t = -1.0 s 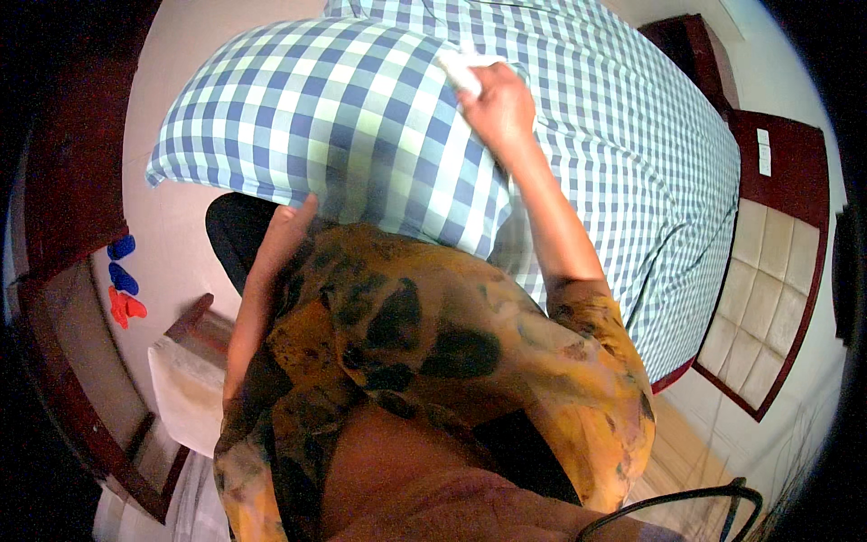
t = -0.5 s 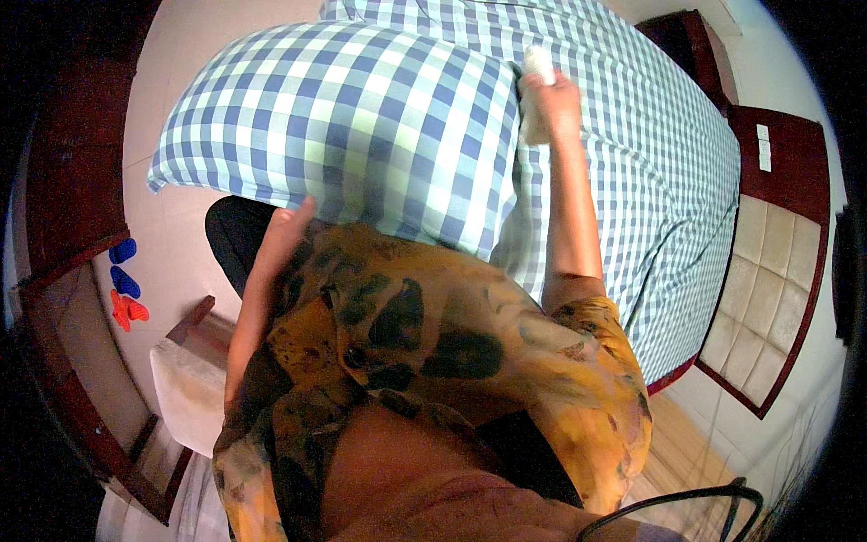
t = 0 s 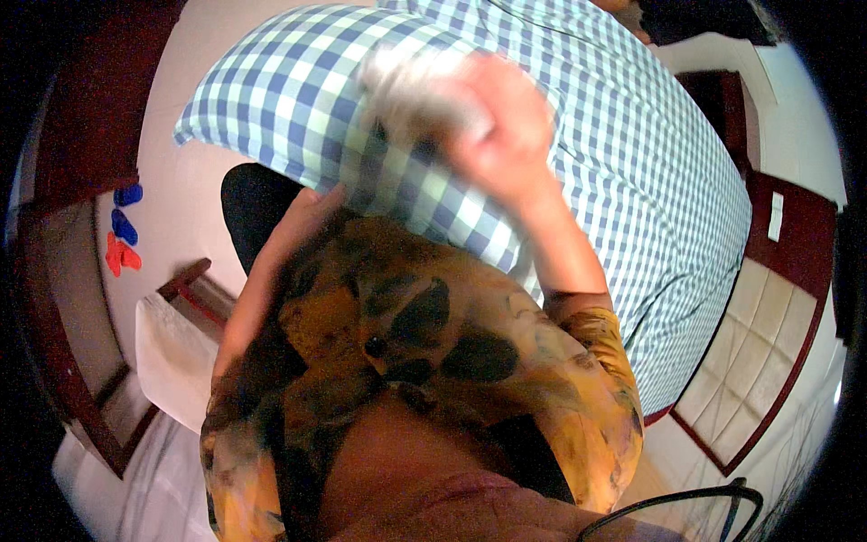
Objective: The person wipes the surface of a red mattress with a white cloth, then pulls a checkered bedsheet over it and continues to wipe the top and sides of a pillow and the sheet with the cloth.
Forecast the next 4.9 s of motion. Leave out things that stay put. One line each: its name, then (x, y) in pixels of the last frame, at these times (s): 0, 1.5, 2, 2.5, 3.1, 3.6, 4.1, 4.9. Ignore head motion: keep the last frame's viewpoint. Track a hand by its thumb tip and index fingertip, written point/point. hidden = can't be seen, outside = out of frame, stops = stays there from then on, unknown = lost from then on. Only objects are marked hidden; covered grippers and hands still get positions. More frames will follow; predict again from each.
blue and white checkered pillow: (345, 115) (352, 148) (385, 93) (528, 68) (520, 81) stops
white cloth: (417, 92) (461, 226) (563, 183) (616, 172) (392, 32) (326, 94) outside (432, 110)
left hand: (346, 183)/(351, 197) (191, 153)/(229, 144) (258, 72)/(276, 68) (408, 109)/(398, 99) (371, 123)/(370, 102) (308, 85)/(328, 77) outside (411, 122)/(422, 87)
right hand: (443, 119)/(440, 82) (483, 228)/(454, 206) (595, 182)/(574, 144) (599, 186)/(623, 161) (403, 45)/(405, 33) (503, 70)/(528, 28) (515, 88)/(536, 59) (528, 81)/(545, 53)

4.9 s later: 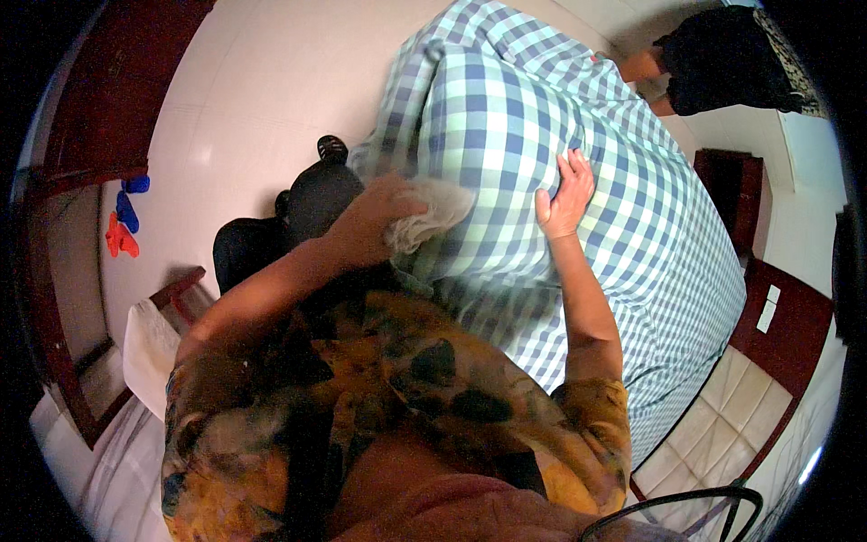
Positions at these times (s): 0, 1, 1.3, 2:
white cloth: (431, 214) (413, 120) (476, 168) (421, 69)
left hand: (409, 221)/(425, 189) (404, 144)/(414, 114) (446, 188)/(463, 163) (411, 78)/(419, 66)

